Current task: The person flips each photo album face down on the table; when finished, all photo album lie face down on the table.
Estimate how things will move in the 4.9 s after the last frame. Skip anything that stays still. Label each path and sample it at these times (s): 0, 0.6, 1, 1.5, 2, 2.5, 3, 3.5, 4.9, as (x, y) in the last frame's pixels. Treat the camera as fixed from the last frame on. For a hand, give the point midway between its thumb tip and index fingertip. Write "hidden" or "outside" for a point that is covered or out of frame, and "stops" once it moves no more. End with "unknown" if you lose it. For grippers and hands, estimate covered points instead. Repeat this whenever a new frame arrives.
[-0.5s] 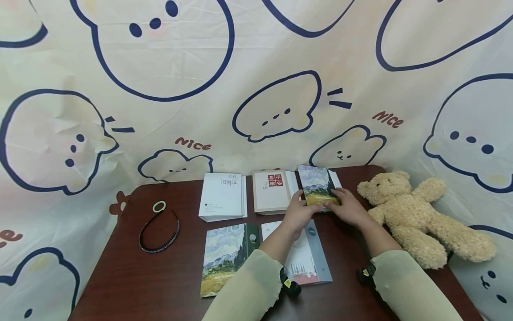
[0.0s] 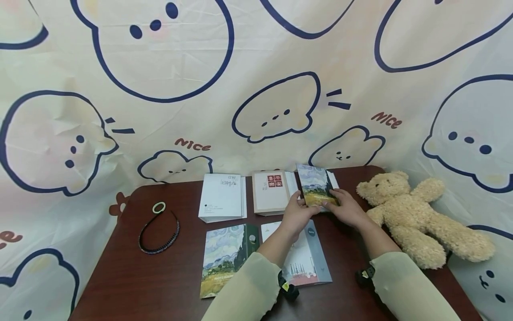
green photo album with landscape painting cover: (317, 186) (317, 184) (316, 183) (315, 183) (313, 181) (311, 179) (311, 177) (315, 176) (326, 177)
left hand: (304, 199) (308, 199) (309, 198) (308, 196) (308, 196) (309, 194) (311, 194) (315, 194) (326, 206)
right hand: (322, 195) (321, 194) (320, 193) (317, 193) (315, 193) (314, 192) (313, 190) (317, 188) (331, 181)

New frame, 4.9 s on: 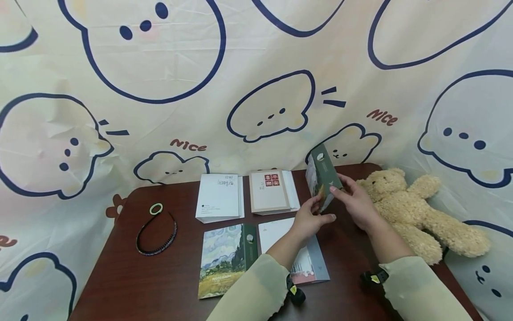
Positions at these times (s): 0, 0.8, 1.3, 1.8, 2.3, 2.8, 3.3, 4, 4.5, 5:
green photo album with landscape painting cover: (322, 176) (329, 179) (330, 182) (329, 184) (326, 185) stops
left hand: (323, 205) (326, 211) (325, 211) (323, 211) (322, 210) (320, 208) (319, 207) (319, 206) (312, 203) (297, 199)
right hand: (328, 179) (340, 181) (347, 184) (348, 187) (348, 190) (346, 191) (344, 194) (341, 195) (330, 193) (315, 192)

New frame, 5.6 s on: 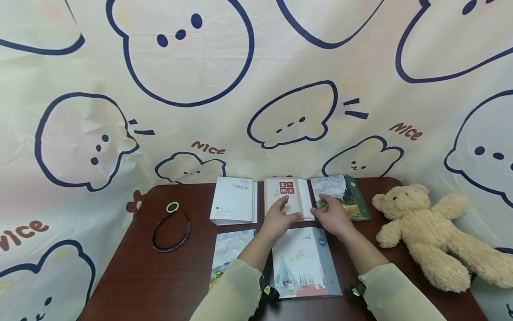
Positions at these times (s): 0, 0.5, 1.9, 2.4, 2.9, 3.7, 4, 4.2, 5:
beige photo album with red characters: (288, 199) (286, 200) (285, 199) (284, 198) (282, 198) (279, 195) (278, 195) (277, 195) (272, 193)
left hand: (289, 204) (276, 204) (267, 206) (267, 206) (266, 207) (261, 203) (262, 204) (262, 202) (259, 199)
right hand: (311, 202) (299, 203) (294, 205) (293, 206) (290, 206) (284, 205) (284, 205) (282, 204) (275, 205)

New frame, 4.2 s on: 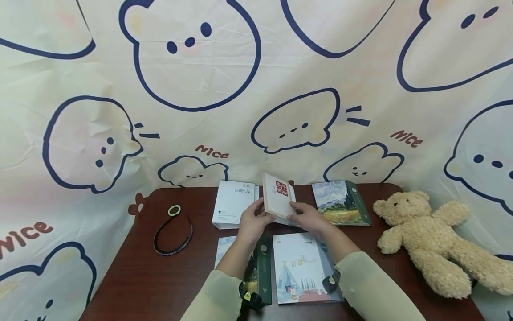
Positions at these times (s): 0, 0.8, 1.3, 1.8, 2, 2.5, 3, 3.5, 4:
beige photo album with red characters: (279, 199) (274, 197) (272, 195) (272, 193) (272, 192) (277, 192) (281, 191) (286, 191) (289, 194)
left hand: (264, 206) (262, 203) (262, 201) (265, 200) (267, 200) (272, 200) (277, 203) (281, 208) (283, 214)
right hand: (284, 208) (277, 209) (274, 208) (271, 205) (272, 203) (278, 193) (281, 194) (289, 195) (296, 197)

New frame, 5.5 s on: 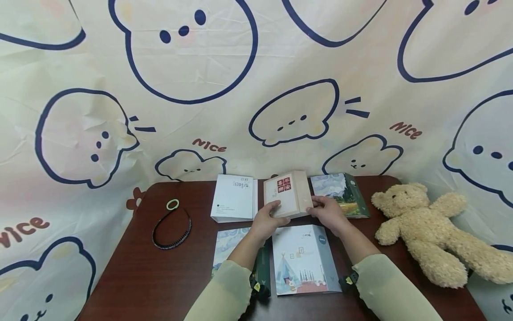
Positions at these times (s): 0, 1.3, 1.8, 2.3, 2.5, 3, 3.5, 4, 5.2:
left hand: (280, 210) (277, 208) (272, 207) (262, 204) (258, 205) (245, 208) (233, 208) (220, 208) (212, 210)
right hand: (304, 203) (304, 207) (299, 205) (290, 204) (285, 203) (270, 207) (256, 209) (245, 213) (238, 215)

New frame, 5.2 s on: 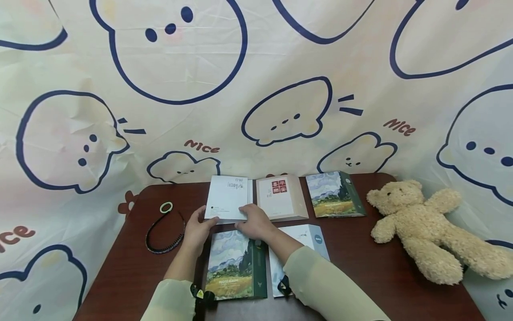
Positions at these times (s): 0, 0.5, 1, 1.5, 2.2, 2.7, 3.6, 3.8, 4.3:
white photo album with lettering: (229, 199) (228, 199) (224, 199) (222, 198) (220, 195) stops
left hand: (206, 212) (205, 212) (200, 211) (200, 208) (199, 203) (201, 200) (207, 199) (211, 201) (218, 203)
right hand: (233, 216) (232, 217) (229, 217) (227, 217) (223, 216) (219, 216) (217, 210) (219, 209) (227, 208)

